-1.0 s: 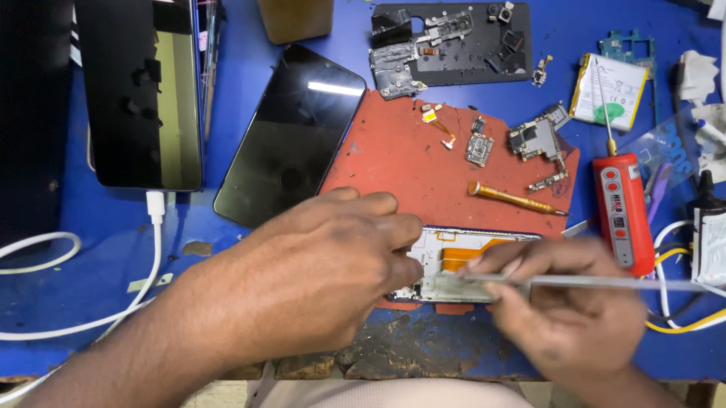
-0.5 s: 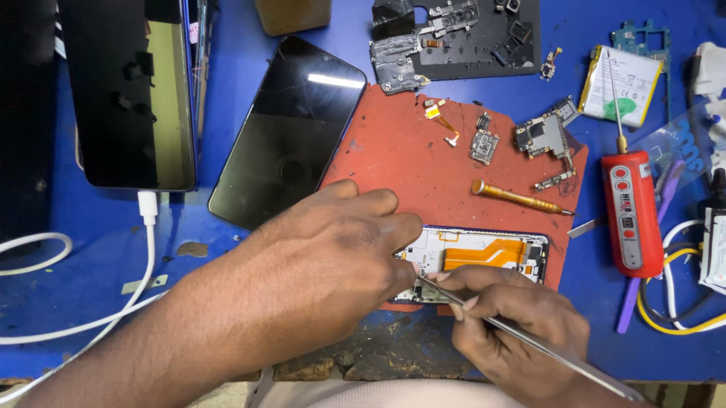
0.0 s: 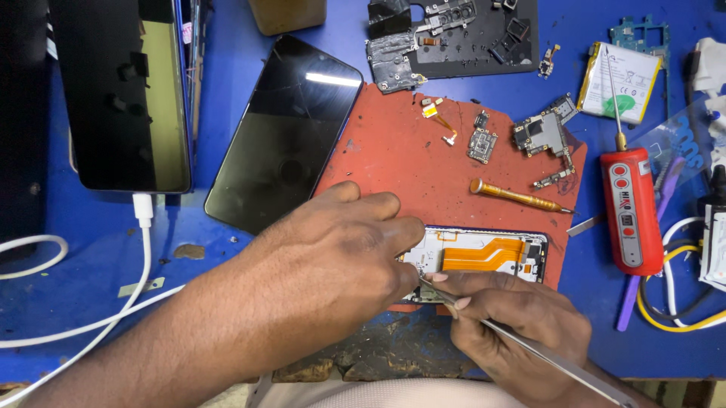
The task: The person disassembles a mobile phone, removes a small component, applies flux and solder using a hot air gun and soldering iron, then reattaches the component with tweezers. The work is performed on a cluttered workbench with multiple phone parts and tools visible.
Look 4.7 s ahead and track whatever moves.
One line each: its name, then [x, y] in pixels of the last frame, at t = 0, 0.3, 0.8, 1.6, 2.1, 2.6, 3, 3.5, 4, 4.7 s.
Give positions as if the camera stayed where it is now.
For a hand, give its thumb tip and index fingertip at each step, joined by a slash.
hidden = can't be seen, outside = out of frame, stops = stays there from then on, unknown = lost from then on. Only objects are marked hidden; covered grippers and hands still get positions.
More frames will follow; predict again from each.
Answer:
long metal tweezers: [528, 343] [527, 345] [533, 335] [533, 340] [546, 318] [531, 303] [539, 279] [526, 314] [524, 313] [563, 271]
left hand: [386, 303]/[396, 288] [386, 303]/[405, 293] [375, 316]/[394, 303] [383, 310]/[397, 301] [386, 314]/[402, 298] [380, 294]/[393, 270] [384, 289]/[394, 269] [378, 292]/[397, 266] [377, 278]/[385, 262] [363, 304]/[381, 291]
right hand: [448, 310]/[466, 310] [447, 312]/[466, 311] [451, 303]/[467, 303] [451, 304]/[475, 300] [466, 294]/[492, 280] [461, 291]/[473, 278] [465, 283]/[482, 265] [450, 296]/[469, 284] [453, 293]/[468, 278] [500, 273]/[529, 256]

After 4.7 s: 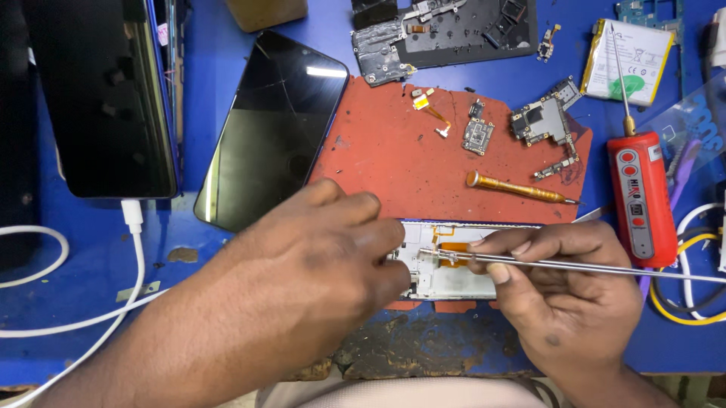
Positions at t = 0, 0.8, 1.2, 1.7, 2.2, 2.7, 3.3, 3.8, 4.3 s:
long metal tweezers: [567, 265] [563, 271] [541, 277] [535, 279] [527, 289] [525, 291] [538, 296] [530, 303] [531, 314]
tiny phone component: [437, 254] [433, 255] [420, 261] [411, 265] [409, 268] stops
left hand: [358, 303]/[376, 289] [366, 313]/[390, 296] [370, 316]/[388, 296] [366, 312]/[380, 293] [360, 310]/[370, 289] [348, 306]/[358, 286] [344, 324]/[365, 294] [349, 314]/[368, 294] [350, 315]/[367, 293]
right hand: [502, 268]/[531, 250] [492, 274]/[517, 251] [468, 279]/[488, 262] [464, 279]/[485, 266] [454, 287]/[471, 273] [451, 290]/[467, 274] [461, 289]/[482, 275] [453, 293]/[476, 281] [451, 298]/[471, 280]

